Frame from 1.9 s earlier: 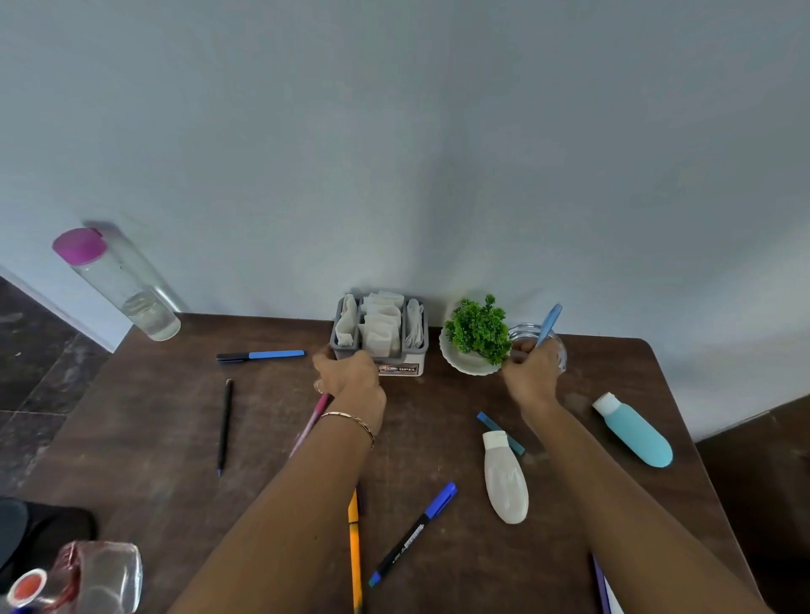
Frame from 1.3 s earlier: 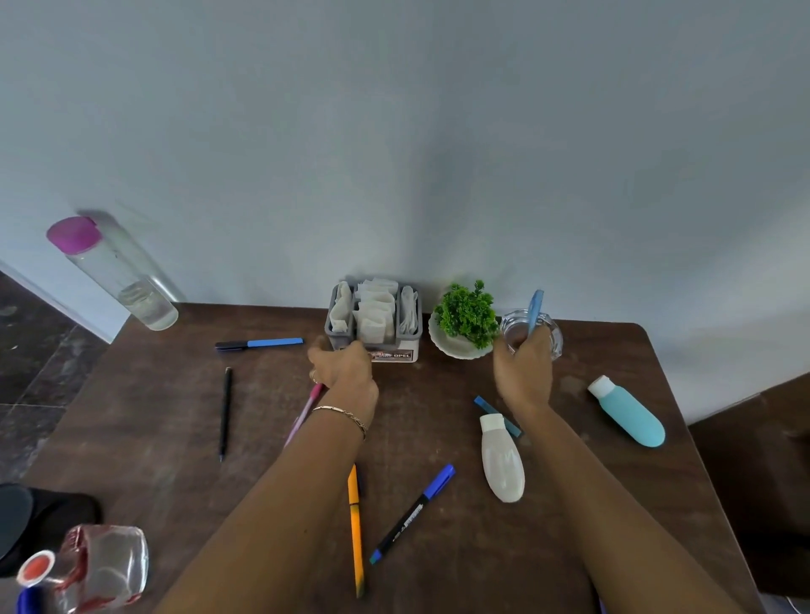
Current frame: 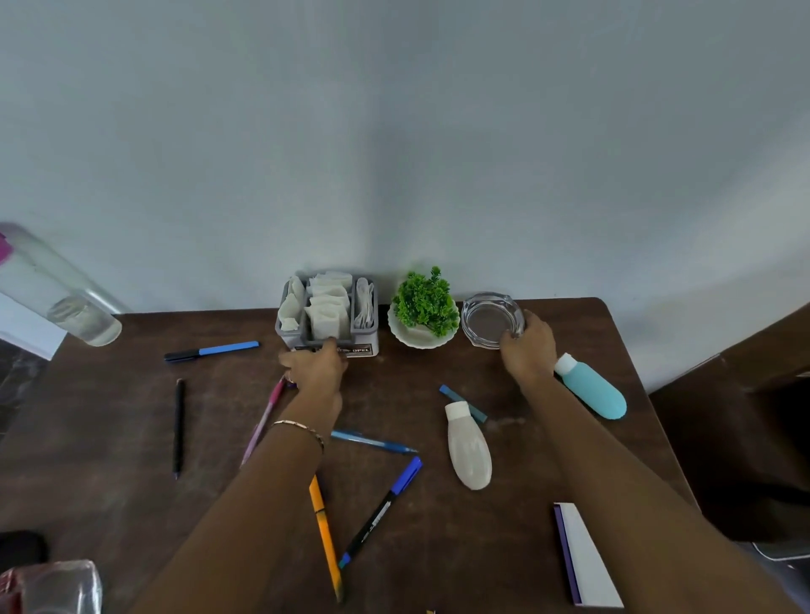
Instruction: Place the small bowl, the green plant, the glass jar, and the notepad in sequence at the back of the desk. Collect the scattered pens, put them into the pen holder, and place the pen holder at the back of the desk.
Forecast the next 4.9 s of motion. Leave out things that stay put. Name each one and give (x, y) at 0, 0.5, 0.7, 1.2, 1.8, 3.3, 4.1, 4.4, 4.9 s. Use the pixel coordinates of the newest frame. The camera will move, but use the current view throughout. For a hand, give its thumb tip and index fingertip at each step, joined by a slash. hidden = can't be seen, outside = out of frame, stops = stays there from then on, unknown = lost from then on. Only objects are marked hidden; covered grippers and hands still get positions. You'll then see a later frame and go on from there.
white notepad with purple spine: (585, 557) (585, 557) (585, 557) (585, 557) (593, 550) (544, 320) stops
left hand: (335, 340)/(296, 348) (333, 340)/(289, 346) (343, 346)/(317, 359) (494, 456)/(498, 449) (557, 553)/(564, 536) (423, 345)/(400, 329) (422, 354)/(403, 350) (404, 393)/(385, 379) (134, 542)/(110, 524)
right hand: (506, 336)/(511, 324) (492, 333)/(506, 315) (501, 332)/(530, 314) (594, 495)/(632, 478) (600, 556)/(610, 538) (557, 322)/(569, 331) (575, 304)/(579, 314) (512, 355)/(514, 351) (215, 483)/(211, 459)

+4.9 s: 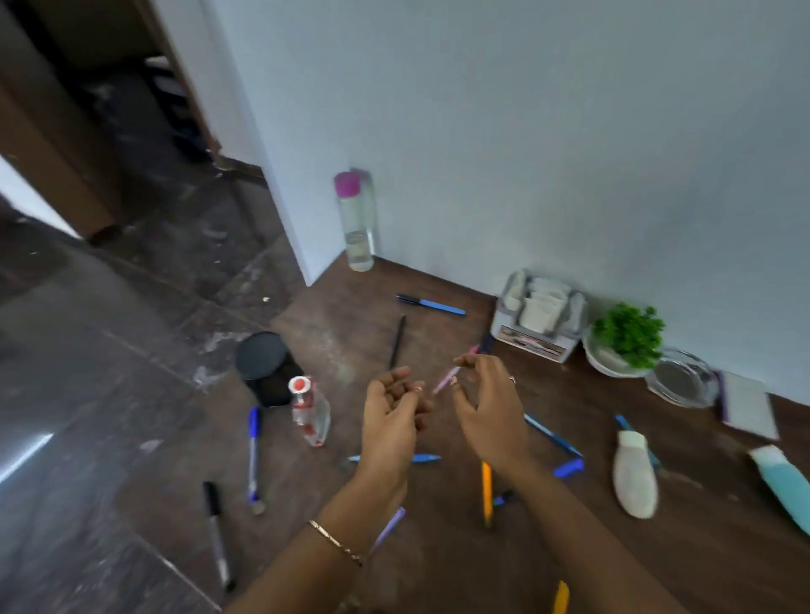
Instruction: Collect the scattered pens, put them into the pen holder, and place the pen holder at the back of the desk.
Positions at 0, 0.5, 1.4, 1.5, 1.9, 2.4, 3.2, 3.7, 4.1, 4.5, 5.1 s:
black mesh pen holder: (268, 367) (296, 372) (417, 296) (441, 325) (482, 477) (448, 513) (453, 530) stops
black pencil: (397, 342) (397, 342) (397, 342) (397, 342) (397, 342) (397, 342) (397, 342) (405, 322) (428, 353) (429, 437) (442, 494)
blue pen with dark cap: (430, 304) (430, 304) (430, 304) (430, 304) (430, 304) (430, 304) (428, 303) (430, 310) (470, 307) (514, 415) (475, 498)
left hand: (415, 389)/(411, 370) (271, 372)/(270, 313) (341, 293)/(369, 296) (368, 317)/(408, 329) (443, 445)/(464, 482) (433, 482)/(445, 500) (398, 343)/(390, 330) (399, 340)/(396, 324) (426, 344)/(410, 300) (423, 435)/(419, 369) (433, 496)/(441, 456)
right hand: (455, 384)/(457, 368) (316, 377)/(313, 357) (364, 335)/(395, 314) (401, 351)/(439, 326) (452, 529)/(507, 455) (436, 592)/(462, 485) (448, 310)/(449, 301) (447, 311)/(437, 296) (456, 314)/(464, 303) (488, 439)/(536, 360) (473, 503)/(478, 455)

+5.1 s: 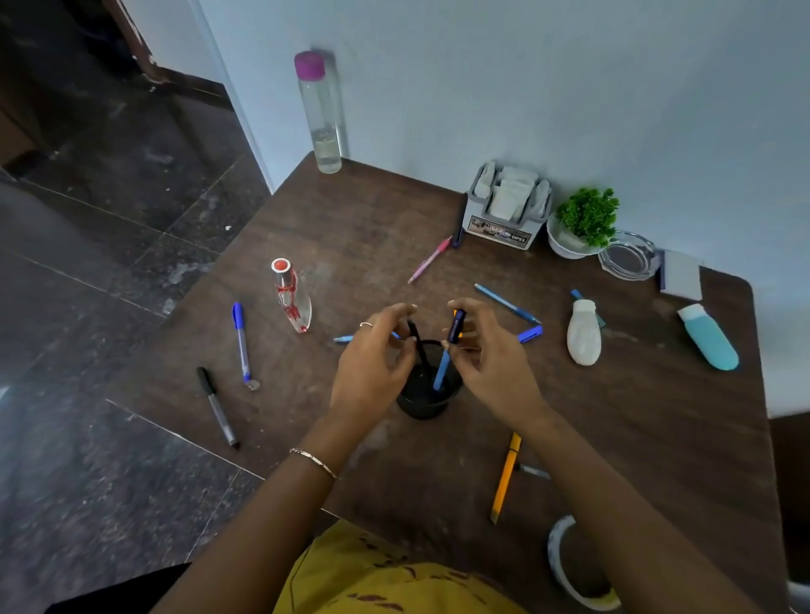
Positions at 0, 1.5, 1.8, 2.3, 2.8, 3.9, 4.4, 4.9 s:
blue pen with dark cap: (448, 349) (430, 362) stops
pink pen: (430, 260) (429, 246) (397, 267) (395, 293) (406, 351) (416, 348) (415, 357) (415, 357)
dark navy pen: (459, 222) (458, 220) (446, 233) (483, 246) (488, 331) (443, 342) (441, 348) (440, 354)
left hand: (411, 343)/(417, 308) (422, 269)/(416, 232) (402, 259)/(397, 246) (389, 272)/(391, 267) (405, 350)/(409, 339) (417, 342)/(427, 328) (446, 324)/(433, 308) (505, 285)/(504, 278)
right hand: (446, 346)/(450, 304) (462, 250)/(455, 231) (460, 253)/(456, 240) (527, 245)/(521, 243) (522, 297)/(508, 281) (434, 348)/(434, 317) (445, 347)/(446, 306) (616, 318)/(615, 309)

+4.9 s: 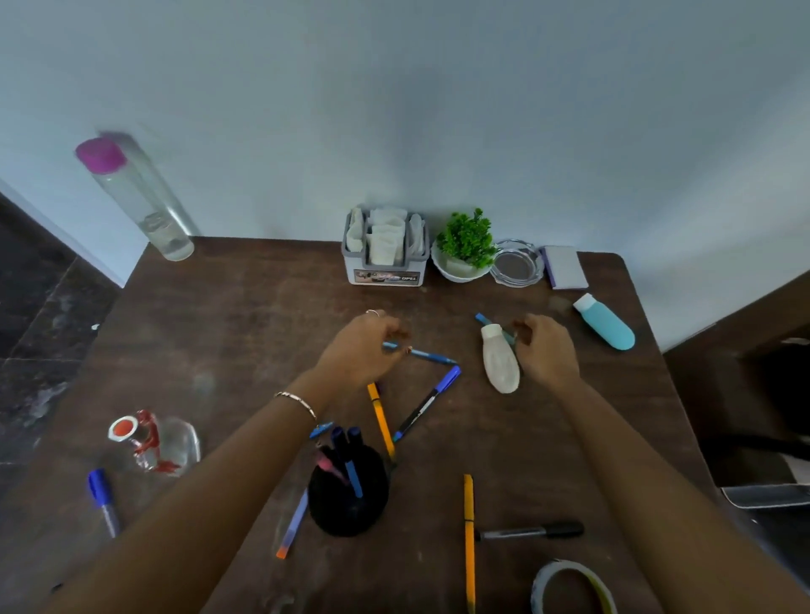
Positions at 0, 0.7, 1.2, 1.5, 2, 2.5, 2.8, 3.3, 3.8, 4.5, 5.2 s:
light blue pen: (421, 354) (427, 343) (366, 308) (318, 400) (313, 490) (323, 483) (321, 482) (321, 482) (321, 482) hidden hidden
small teal lead case with blue cap: (495, 328) (482, 317) (493, 281) (447, 376) (375, 471) (372, 480) hidden hidden hidden hidden hidden
light blue pen: (320, 429) (320, 429) (320, 429) (320, 429) (320, 429) (320, 429) (320, 429) (304, 431) (254, 450) (302, 500) (322, 488)
black marker with blue cap: (427, 404) (427, 404) (427, 404) (427, 404) (427, 404) (427, 404) (427, 404) (417, 413) (428, 391) (373, 475) (361, 469)
left hand: (406, 346)/(403, 336) (410, 343)/(417, 334) (372, 309)/(357, 287) (324, 411)/(273, 342) (310, 485)/(283, 449) (321, 481)/(307, 455) (255, 449)/(262, 443) (288, 439)/(288, 427) (256, 456)/(194, 400) (293, 503)/(279, 467) (293, 490)/(285, 457)
right hand: (522, 336)/(518, 325) (509, 324)/(502, 320) (497, 307)/(498, 288) (428, 403)/(430, 389) (375, 476)/(383, 465) (370, 463)/(373, 450) (380, 425)/(393, 438) (410, 403)/(436, 388) (418, 402)/(452, 345) (370, 484)/(364, 443) (405, 399)/(409, 402)

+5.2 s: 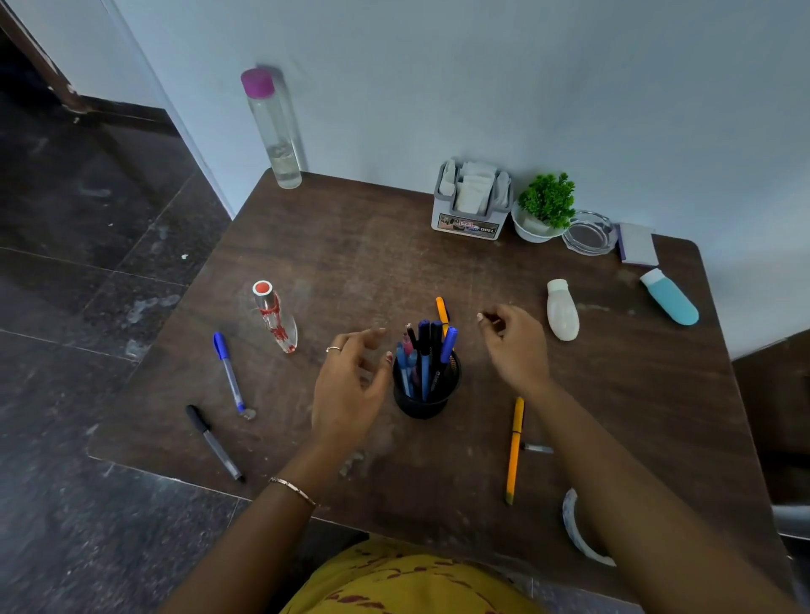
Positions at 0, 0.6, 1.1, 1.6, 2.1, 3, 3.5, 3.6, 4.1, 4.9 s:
orange pen: (443, 314) (455, 318) (510, 303) (462, 353) (451, 372) (451, 361) stops
small lilac lead case with orange cap: hidden (372, 395) (365, 383) (394, 379) (415, 373) hidden hidden hidden hidden hidden
clear pen with blue cap: (229, 372) (229, 372) (229, 372) (229, 372) (229, 372) (229, 372) (216, 375) (199, 388) (171, 464) (375, 342)
clear pen with black cap: (215, 443) (215, 443) (215, 443) (215, 443) (215, 443) (215, 443) (215, 443) (215, 443) (208, 442) (446, 340)
left hand: (389, 355)/(385, 329) (373, 411)/(362, 392) (359, 394)/(358, 384) (398, 382)/(400, 363) (405, 382)/(418, 364) (227, 379)/(212, 367) (221, 376)/(198, 362) (201, 385)/(177, 370) (170, 471)/(153, 444) (376, 344)/(350, 287)
right hand: (481, 313)/(482, 320) (445, 335)/(460, 315) (499, 311)/(542, 244) (462, 344)/(467, 298) (455, 364)/(450, 319) (343, 338)/(336, 292) (281, 399)/(268, 371) (270, 401)/(259, 379) (201, 442)/(205, 412) (453, 326)/(465, 277)

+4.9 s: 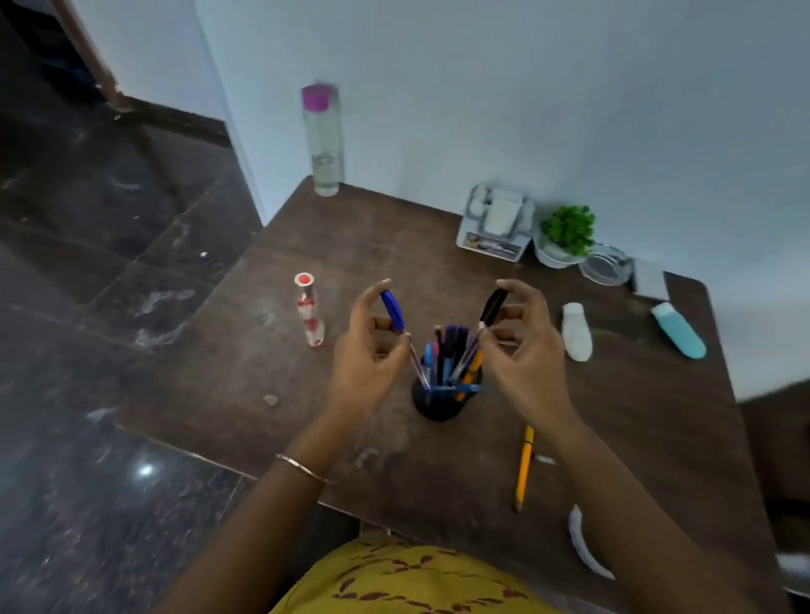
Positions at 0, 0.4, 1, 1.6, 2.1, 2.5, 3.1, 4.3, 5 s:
black mesh pen holder: (443, 386) (443, 386) (443, 386) (443, 386) (443, 386) (443, 386) (443, 386) (518, 366) (731, 316)
black marker with blue cap: (464, 354) (464, 354) (464, 354) (464, 354) (464, 354) (464, 354) hidden (558, 340) (782, 303)
orange pen: (471, 372) (471, 372) (471, 372) (471, 372) (471, 372) (471, 372) hidden (563, 350) (792, 308)
clear pen with blue cap: (405, 337) (431, 359) (436, 360) (440, 360) (440, 360) (440, 360) (440, 360) (524, 335) (754, 288)
orange pen: (524, 466) (524, 466) (524, 466) (526, 454) (530, 424) (423, 349) (436, 369) (510, 328) (755, 270)
clear pen with black cap: (545, 460) (545, 460) (545, 460) (601, 469) (648, 410) (555, 369) (491, 361) hidden hidden
left hand: (407, 338)/(389, 282) (424, 362)/(434, 327) (525, 381)/(532, 361) (536, 442)/(511, 430) (531, 410)/(521, 408) (413, 343)/(407, 333) (436, 368)/(434, 354) (491, 331)/(506, 336) (645, 315)/(646, 304)
right hand: (482, 326)/(498, 281) (475, 349)/(477, 319) (563, 411)/(565, 380) (597, 471)/(603, 464) (622, 394)/(622, 391) (532, 333)/(525, 346) (472, 354)/(471, 344) (503, 378)/(543, 335) (724, 310)/(754, 302)

